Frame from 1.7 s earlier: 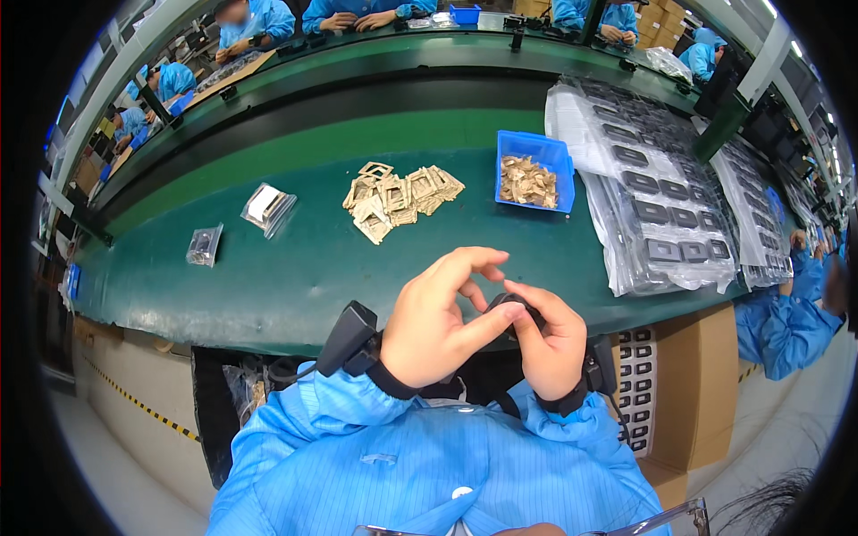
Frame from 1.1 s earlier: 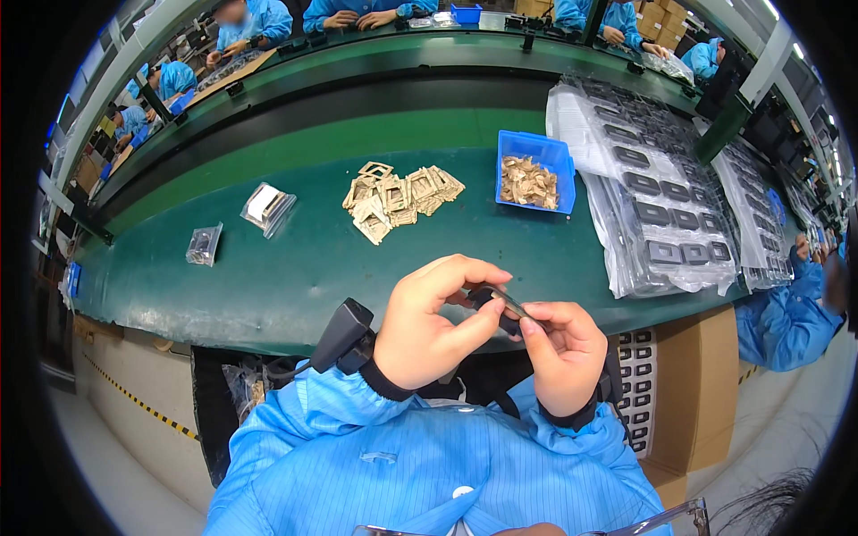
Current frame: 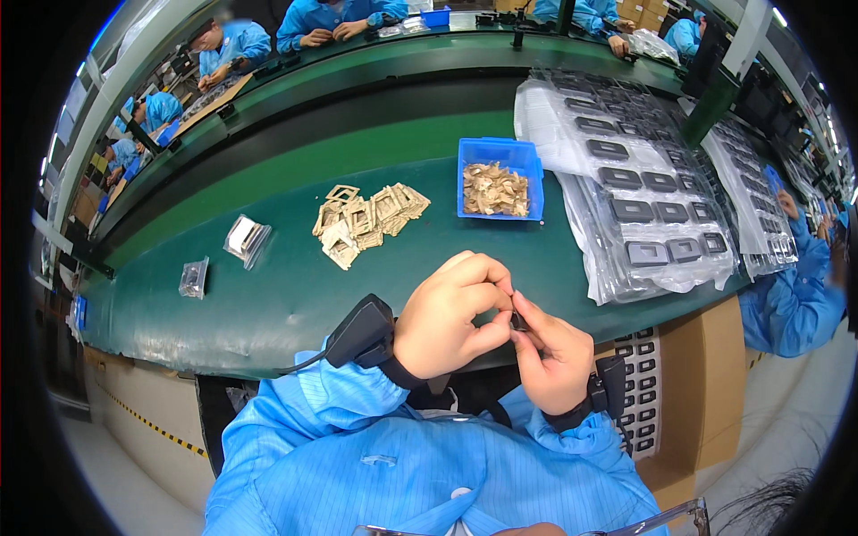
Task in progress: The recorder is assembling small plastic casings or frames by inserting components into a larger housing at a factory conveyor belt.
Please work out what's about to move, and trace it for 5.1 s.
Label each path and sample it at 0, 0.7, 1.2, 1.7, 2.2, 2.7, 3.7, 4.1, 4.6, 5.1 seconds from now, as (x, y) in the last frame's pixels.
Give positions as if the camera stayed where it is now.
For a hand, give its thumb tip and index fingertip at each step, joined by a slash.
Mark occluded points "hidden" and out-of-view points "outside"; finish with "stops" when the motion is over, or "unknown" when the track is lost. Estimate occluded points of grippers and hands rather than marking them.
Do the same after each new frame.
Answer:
black plastic casing: (517, 316) (533, 295) (525, 325) (494, 345) (655, 146) (647, 148) stops
black plastic casing: (660, 182) (660, 182) (660, 182) (660, 182) (660, 182) (658, 183) (440, 299) stops
adhesive frame with tan backing: hidden hidden hidden hidden hidden (340, 247) (344, 241) (333, 235) (331, 234) (337, 218)
left hand: (505, 318)/(504, 307) (481, 199)/(485, 194) (501, 316)/(517, 303) (496, 325)/(469, 327) (454, 295)/(452, 296) (461, 308)/(455, 309) (342, 250)/(323, 229) (322, 243)/(321, 237) (311, 236)/(313, 237) (327, 216)/(322, 214)
right hand: (521, 334)/(519, 294) (540, 301)/(541, 283) (549, 303)/(541, 296) (507, 353)/(516, 306) (675, 163)/(668, 154) (678, 197)/(668, 187) (457, 285)/(448, 276) (407, 239)/(409, 232) (402, 242)/(406, 241) (415, 225)/(415, 224)

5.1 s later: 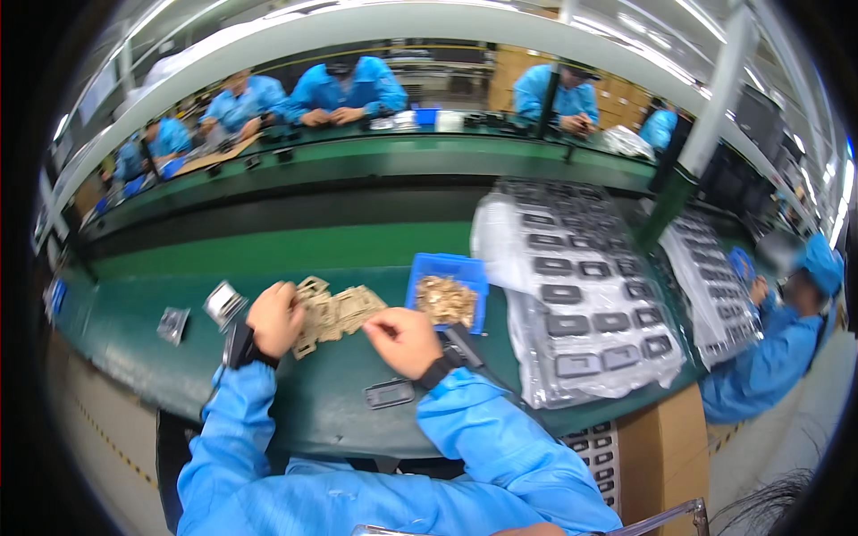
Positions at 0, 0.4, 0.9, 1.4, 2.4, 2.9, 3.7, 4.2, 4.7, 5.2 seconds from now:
adhesive frame with tan backing: (303, 308) (409, 304) (438, 293) (436, 292) (454, 278) (434, 283) (456, 272) (363, 345) (376, 429) (391, 439)
left hand: (294, 305)/(290, 302) (396, 290)/(398, 281) (428, 290)/(436, 271) (433, 300)/(433, 285) (431, 302)/(435, 289) (429, 284)/(431, 285) (431, 289)/(433, 277) (350, 357)/(353, 355) (359, 437)/(362, 435) (385, 454)/(377, 429)
right hand: (367, 328)/(368, 326) (418, 288)/(412, 289) (454, 273)/(446, 279) (446, 285)/(441, 290) (470, 269)/(465, 274) (440, 288)/(437, 268) (470, 269)/(471, 262) (387, 372)/(374, 352) (394, 453)/(385, 439) (408, 450)/(407, 431)

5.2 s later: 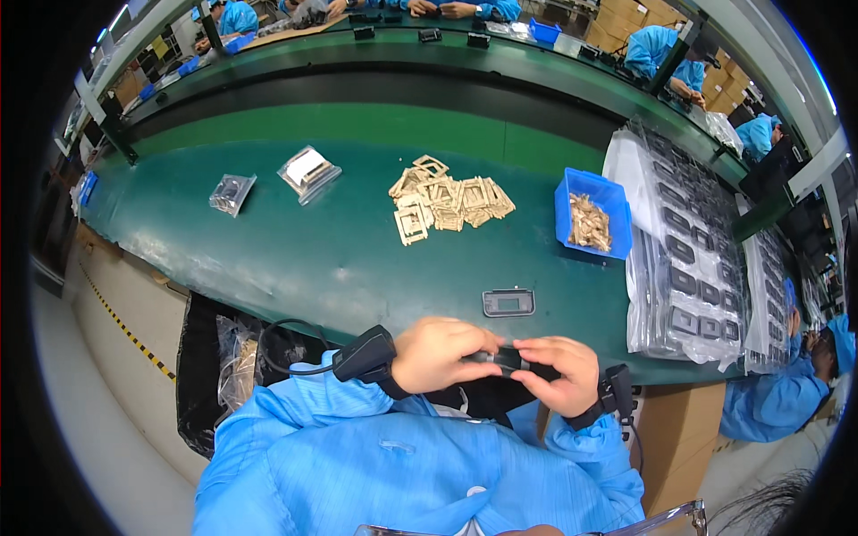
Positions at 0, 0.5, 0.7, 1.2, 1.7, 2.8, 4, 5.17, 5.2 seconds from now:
black plastic casing: (508, 303) (507, 307) (505, 306) (506, 307) (505, 311) (508, 305) (501, 202) (622, 190) (619, 189)
adhesive frame with tan backing: (504, 358) (507, 305) (505, 305) (506, 306) hidden hidden hidden hidden hidden
left hand: (491, 374)/(491, 343) (487, 328)/(494, 296) (488, 328)/(496, 301) (487, 327)/(494, 306) (497, 347)/(500, 327) (499, 294)/(504, 284) (484, 193)/(480, 183) (576, 211)/(579, 207) (572, 210)/(576, 207)
right hand: (519, 373)/(527, 352) (523, 320)/(523, 298) (521, 319)/(521, 296) (519, 320)/(519, 297) (524, 312)/(529, 285) (512, 311)/(530, 298) (515, 219)/(517, 205) (652, 204)/(641, 187) (650, 203)/(638, 186)

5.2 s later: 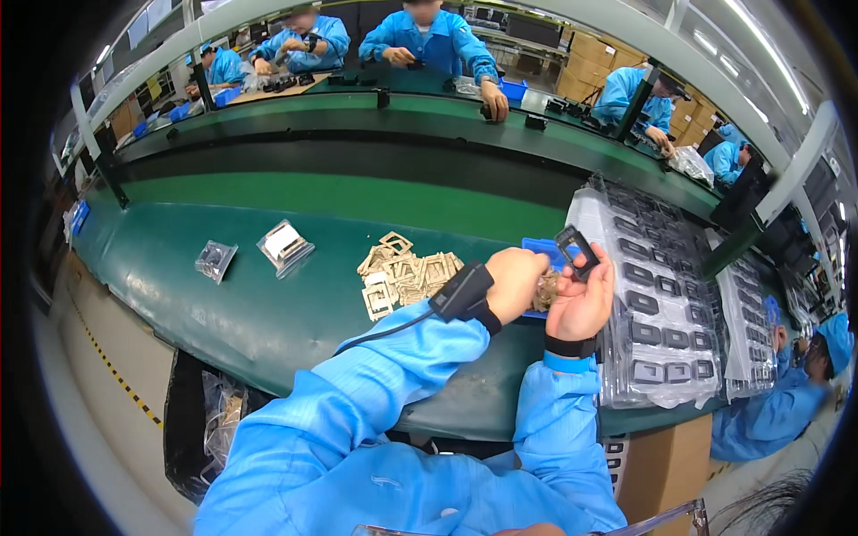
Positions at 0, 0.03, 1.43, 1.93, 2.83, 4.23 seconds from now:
black plastic casing: (576, 252) (574, 252) (485, 298) (485, 305) (580, 249) hidden
left hand: (534, 276)/(536, 271) (530, 275)/(534, 272) (486, 306)/(491, 284) (483, 298)/(489, 287) (481, 293)/(488, 283) (461, 279)/(462, 274)
right hand: (608, 262)/(596, 246) (605, 261)/(593, 246) (499, 298)/(499, 291) (510, 290)/(501, 291) (587, 257)/(595, 250) (493, 283)/(483, 277)

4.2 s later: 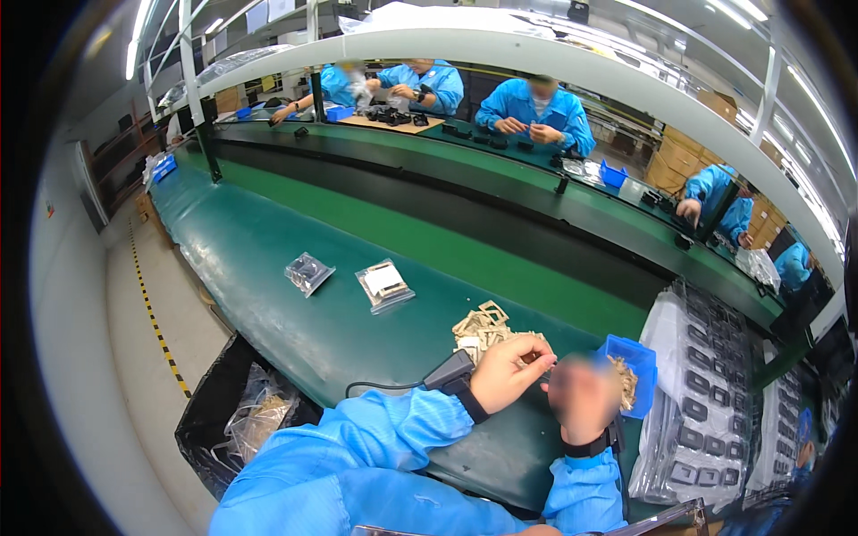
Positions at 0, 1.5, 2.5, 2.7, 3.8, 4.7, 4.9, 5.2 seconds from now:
black plastic casing: hidden (563, 382) (623, 512) (609, 518) (596, 513) (729, 416) (725, 423) (723, 422)
left hand: (549, 362)/(550, 357) (551, 386)/(556, 378) (603, 477)/(614, 462) (583, 500)/(596, 486) (561, 495)/(544, 487) (518, 430)/(522, 424) (521, 438)/(525, 434) (508, 421)/(511, 417)
right hand: (574, 371)/(566, 363) (560, 398)/(564, 379) (610, 494)/(613, 487) (592, 503)/(599, 497) (562, 509)/(583, 481) (733, 419)/(728, 414) (732, 429)/(726, 424) (715, 455)/(715, 445)

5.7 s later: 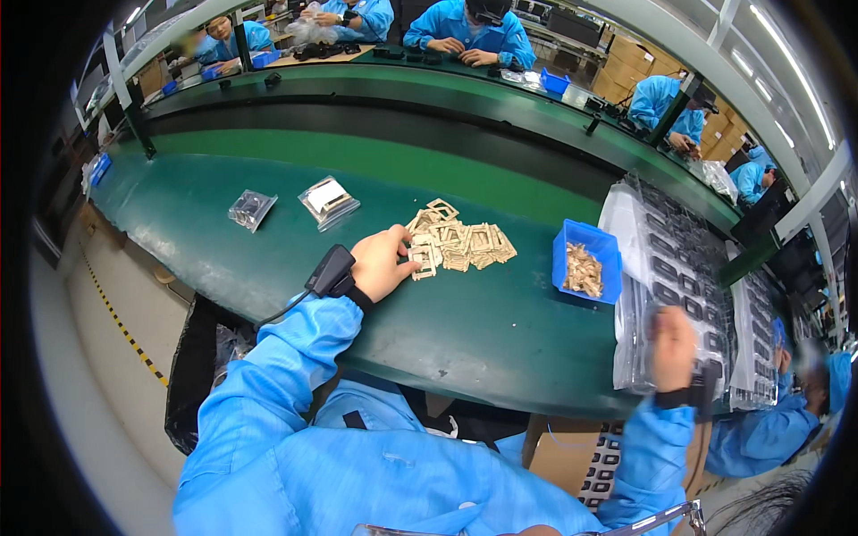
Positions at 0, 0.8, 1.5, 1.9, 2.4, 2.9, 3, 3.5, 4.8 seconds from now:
black plastic casing: (661, 326) (512, 332) stops
adhesive frame with tan backing: (421, 260) (543, 282) (593, 271) (594, 269) (595, 271) (591, 262) (593, 253) (591, 268) (507, 334)
left hand: (415, 263)/(408, 242) (537, 283)/(548, 265) (579, 242)/(574, 240) (577, 285)/(580, 278) (584, 286)/(583, 277) (587, 268)/(584, 268) (586, 263)/(585, 265) (585, 268)/(583, 263) (485, 339)/(506, 322)
right hand: (661, 316)/(655, 321) (547, 275)/(537, 272) (604, 276)/(599, 270) (597, 275)/(601, 267) (603, 275)/(605, 274) (600, 270)/(599, 263) (595, 271)/(598, 261) (599, 277)/(598, 269) (520, 358)/(528, 343)

